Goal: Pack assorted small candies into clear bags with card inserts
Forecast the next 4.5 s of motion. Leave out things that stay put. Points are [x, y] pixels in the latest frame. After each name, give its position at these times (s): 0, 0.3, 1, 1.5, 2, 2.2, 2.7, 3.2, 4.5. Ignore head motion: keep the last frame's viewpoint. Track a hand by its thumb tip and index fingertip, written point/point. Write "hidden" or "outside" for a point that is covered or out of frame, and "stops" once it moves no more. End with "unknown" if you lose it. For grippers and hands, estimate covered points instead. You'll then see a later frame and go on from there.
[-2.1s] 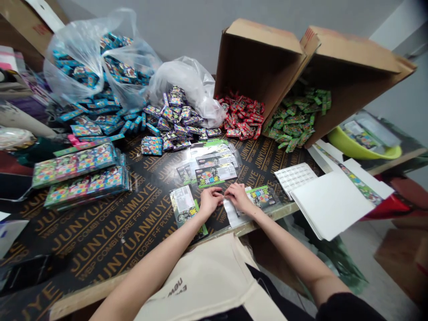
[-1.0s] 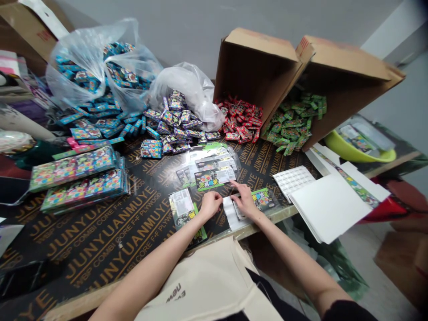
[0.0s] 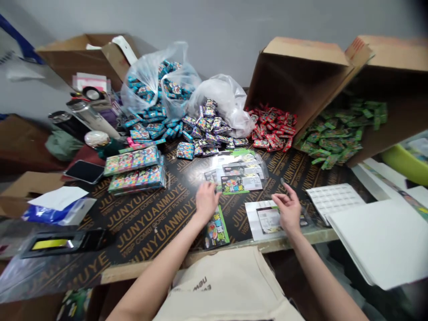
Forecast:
clear bag with card insert: [215, 223] [215, 220] [216, 223] [201, 189] [208, 227] [204, 228] [201, 230] [200, 231] [126, 180]
clear bag with card insert: [241, 185] [241, 185] [241, 185] [241, 185] [241, 185] [241, 185] [241, 185] [241, 185] [204, 198]
left hand: [223, 195]/[222, 190] [210, 194]/[212, 191] [214, 198]/[212, 198] [181, 181]/[182, 180] [209, 205]/[209, 193] [207, 204]/[211, 202] [197, 206]/[199, 203] [202, 206]/[200, 200] [185, 184]/[207, 180]
right hand: [274, 196]/[284, 184] [242, 184]/[248, 165] [213, 194]/[208, 170] [231, 178]/[242, 163] [215, 208]/[212, 174] [219, 187]/[220, 173] [198, 202]/[205, 202] [197, 202]/[202, 194] [209, 183]/[216, 179]

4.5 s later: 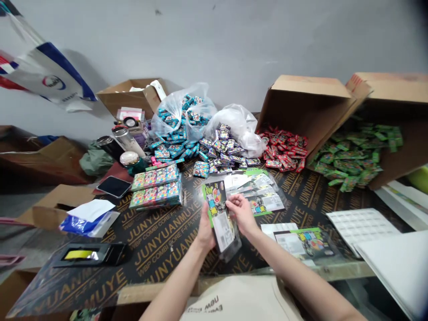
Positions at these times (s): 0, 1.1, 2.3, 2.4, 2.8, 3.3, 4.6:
clear bag with card insert: [221, 217] [220, 229] [217, 219] [224, 215] [231, 235] [233, 240] [234, 242]
left hand: [207, 201]/[225, 198] [222, 235]/[226, 213] [214, 214]/[215, 221] [219, 222]/[219, 220] [223, 215]/[221, 205] [222, 210]/[225, 207] [227, 220]/[228, 220]
right hand: [227, 201]/[233, 198] [230, 230]/[226, 216] [226, 231]/[222, 223] [228, 229]/[225, 222] [233, 204]/[229, 202] [240, 204]/[237, 199] [242, 200]/[238, 200]

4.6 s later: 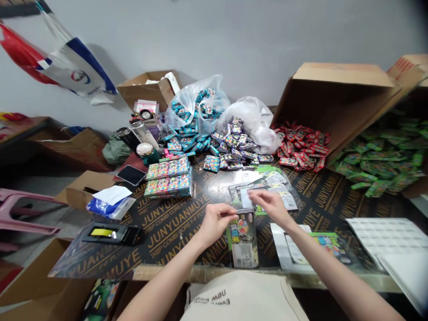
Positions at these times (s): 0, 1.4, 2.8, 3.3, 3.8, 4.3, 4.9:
clear bag with card insert: [243, 237] [200, 234] [205, 226] [208, 218] [211, 225] [206, 225] [211, 228]
blue candy packet: [211, 167] [233, 217] [237, 222] [227, 213] hidden hidden hidden
purple candy packet: hidden hidden hidden hidden [227, 157] [228, 202] [247, 215]
left hand: [237, 215]/[238, 215] [226, 225]/[229, 218] [219, 237]/[215, 203] [221, 229]/[216, 195] [225, 239]/[224, 209] [228, 197]/[231, 196] [224, 241]/[226, 207]
right hand: [254, 196]/[249, 196] [237, 231]/[233, 201] [238, 236]/[234, 211] [234, 221]/[233, 200] [220, 166]/[224, 156] [237, 205]/[232, 199] [247, 230]/[245, 204]

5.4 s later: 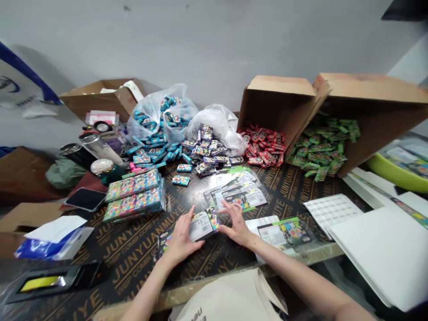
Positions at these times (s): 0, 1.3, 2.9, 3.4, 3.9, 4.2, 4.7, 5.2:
clear bag with card insert: [187, 233] [188, 242] [202, 232] [193, 239] [190, 240] [190, 241] [209, 235] [212, 242]
green candy packet: hidden hidden [289, 166] [221, 215] [222, 224] [224, 226] hidden hidden
small bunch of green candy packets: hidden hidden [295, 166] [273, 183] stops
left hand: [201, 239]/[195, 207] [215, 216]/[210, 208] [200, 241]/[205, 218] [216, 210]/[219, 208] [208, 239]/[204, 215] [202, 252]/[199, 215] [204, 221]/[202, 210] [202, 213]/[205, 211]
right hand: [217, 234]/[218, 205] [219, 233]/[215, 197] [288, 169]/[290, 166] [231, 221]/[223, 214] [226, 236]/[219, 214] [229, 240]/[221, 213] [219, 203]/[222, 194] [221, 209]/[221, 199]

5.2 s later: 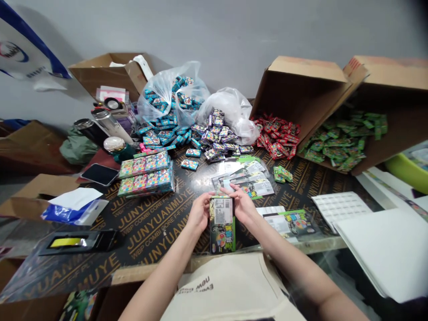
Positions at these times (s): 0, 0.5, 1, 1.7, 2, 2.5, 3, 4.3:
left hand: [212, 197]/[214, 195] [219, 198]/[219, 196] [220, 201]/[220, 202] [225, 202]/[225, 206] [224, 202]/[225, 204] [221, 205]/[221, 207] [223, 204]/[223, 201] [218, 202]/[218, 196]
right hand: [231, 195]/[231, 186] [230, 196]/[229, 194] [233, 197]/[231, 198] [267, 207]/[268, 207] [269, 209]/[268, 211] [231, 200]/[234, 199] [222, 200]/[223, 194] [282, 208]/[282, 208]

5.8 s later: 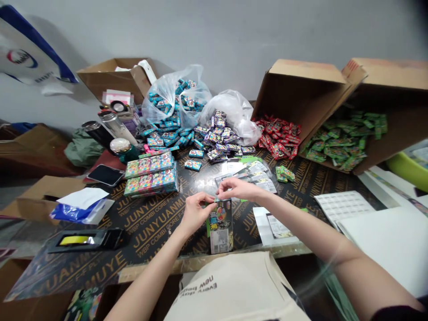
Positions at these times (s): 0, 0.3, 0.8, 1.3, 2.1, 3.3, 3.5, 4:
clear bag with card insert: [221, 226] [219, 227] [210, 225] [151, 180] stops
clear bag with card insert: [257, 186] [257, 186] [257, 186] [254, 187] [216, 208] [221, 216] [216, 207] [230, 217]
left hand: [215, 204]/[215, 205] [219, 205]/[214, 206] [211, 209]/[211, 203] [172, 188]/[170, 176] [213, 197]/[230, 194] [216, 205]/[212, 219] [213, 199]/[216, 207] [222, 203]/[224, 198]
right hand: [219, 198]/[223, 196] [217, 200]/[221, 199] [224, 189]/[223, 179] [252, 193]/[251, 178] [223, 197]/[234, 180] [224, 197]/[222, 194] [225, 215]/[220, 203] [237, 183]/[234, 186]

